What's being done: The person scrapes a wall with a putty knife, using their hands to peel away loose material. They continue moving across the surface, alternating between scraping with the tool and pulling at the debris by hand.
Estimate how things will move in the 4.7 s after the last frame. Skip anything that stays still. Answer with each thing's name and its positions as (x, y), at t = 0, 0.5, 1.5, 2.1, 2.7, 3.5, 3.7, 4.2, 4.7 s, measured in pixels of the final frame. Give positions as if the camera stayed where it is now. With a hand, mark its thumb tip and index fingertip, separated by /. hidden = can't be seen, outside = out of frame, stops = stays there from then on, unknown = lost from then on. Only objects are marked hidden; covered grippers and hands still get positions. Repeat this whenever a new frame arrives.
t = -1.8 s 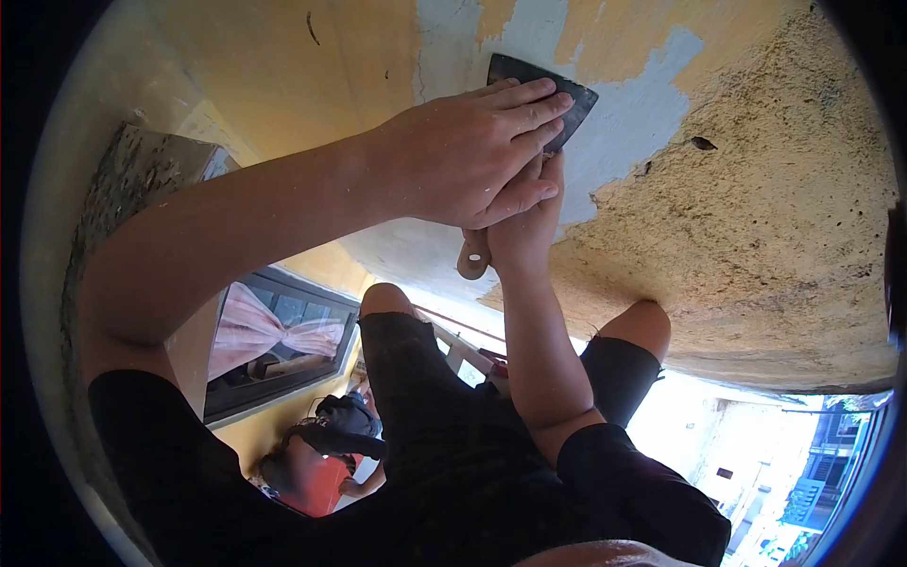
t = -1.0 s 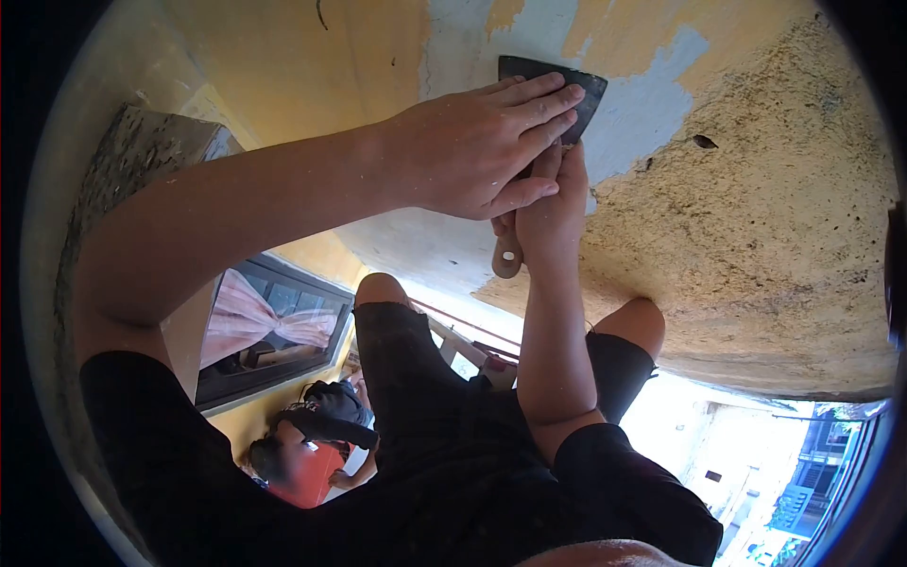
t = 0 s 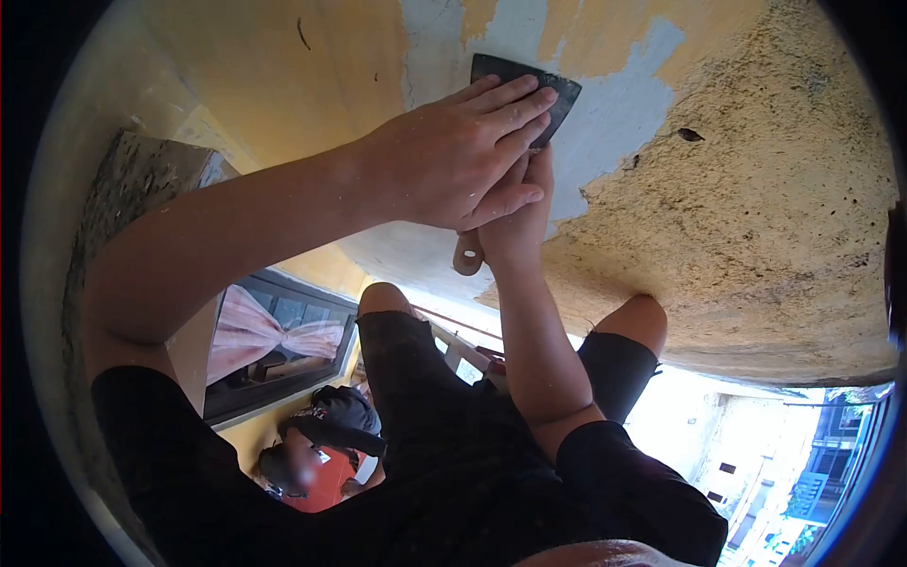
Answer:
putty knife with wooden handle: (503, 152) (511, 153) (511, 149) (513, 151) (512, 159) (533, 185) (541, 228) (547, 262) (526, 174)
left hand: (528, 191)/(538, 116) (529, 193)/(543, 115) (533, 191)/(546, 113) (534, 193)/(547, 112) (535, 193)/(547, 112) (529, 157)/(539, 99) (510, 163)/(516, 118) (515, 155)/(531, 107) (529, 192)/(563, 136)
right hand: (513, 137)/(503, 121) (523, 138)/(504, 135) (529, 132)/(508, 122) (520, 138)/(502, 126) (522, 138)/(503, 132) (530, 188)/(532, 189) (533, 236)/(545, 225) (529, 262)/(540, 256) (521, 169)/(500, 167)

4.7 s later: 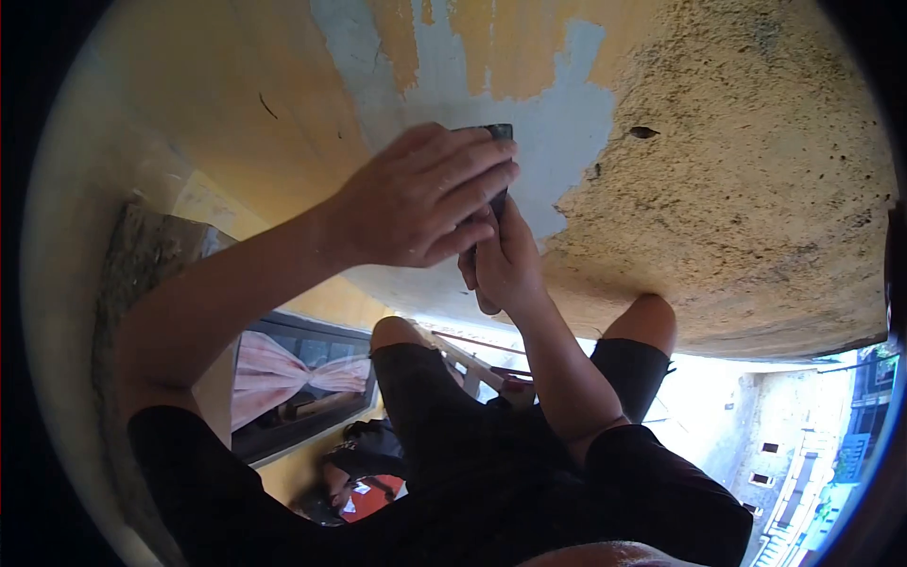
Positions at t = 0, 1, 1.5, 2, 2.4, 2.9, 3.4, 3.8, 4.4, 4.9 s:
putty knife with wooden handle: (482, 207) (468, 186) (460, 199) (460, 197) (458, 187) (467, 195) (465, 188) (467, 194) (466, 176) (459, 192)
right hand: (480, 202)/(462, 202) (473, 171)/(454, 172) (463, 189)/(453, 183) (450, 190)/(454, 174) (461, 175)/(451, 166) (475, 177)/(462, 167) (477, 170)/(456, 158) (478, 178)/(470, 160) (476, 160)/(458, 153) (458, 184)/(454, 163)

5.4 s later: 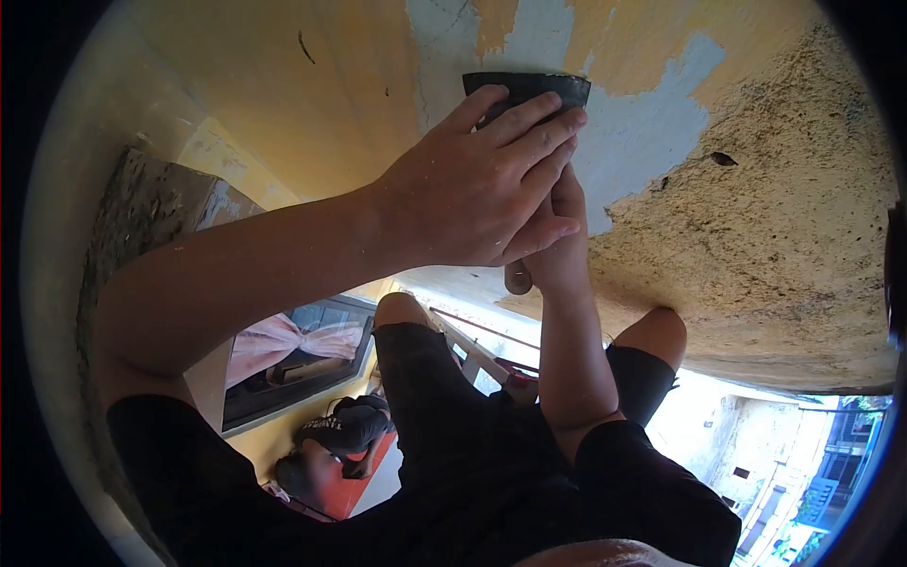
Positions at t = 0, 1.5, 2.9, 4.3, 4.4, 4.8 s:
putty knife with wooden handle: (524, 170) (548, 149) (540, 187) (551, 175) (555, 162) (534, 191)
left hand: (563, 227)/(558, 147) (569, 209)/(578, 130) (564, 236)/(578, 163) (560, 224)/(590, 152) (566, 221)/(594, 144) (572, 259)/(590, 176)
right hand: (533, 157)/(515, 139) (558, 137)/(533, 127) (555, 176)/(528, 152) (567, 161)/(538, 150) (571, 145)/(542, 134) (530, 199)/(524, 170)

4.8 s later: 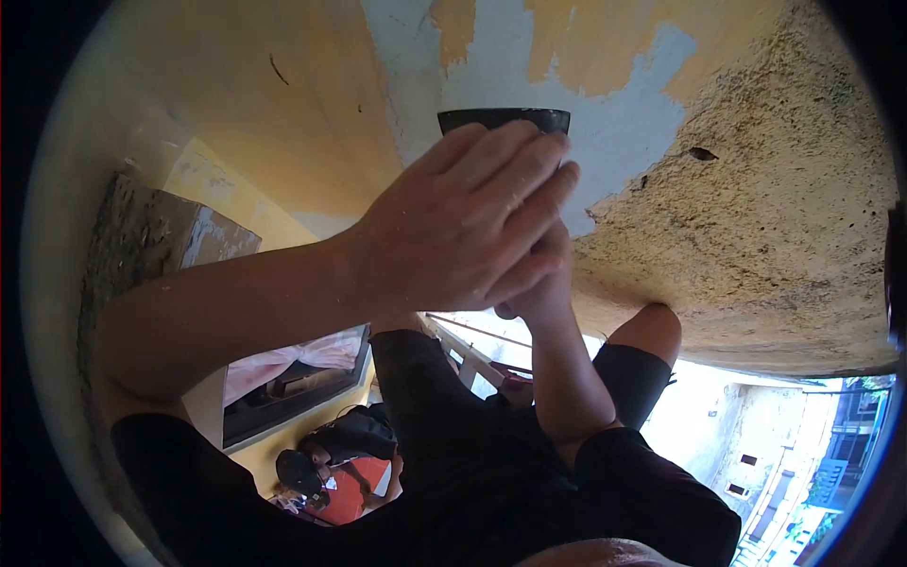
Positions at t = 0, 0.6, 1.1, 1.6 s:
putty knife with wooden handle: (506, 201) (512, 183) stops
left hand: (546, 268)/(561, 182) (533, 237)/(558, 152) unknown
right hand: (503, 208)/(498, 179) (523, 178)/(496, 155) (520, 177)/(491, 166) (527, 172)/(498, 160)

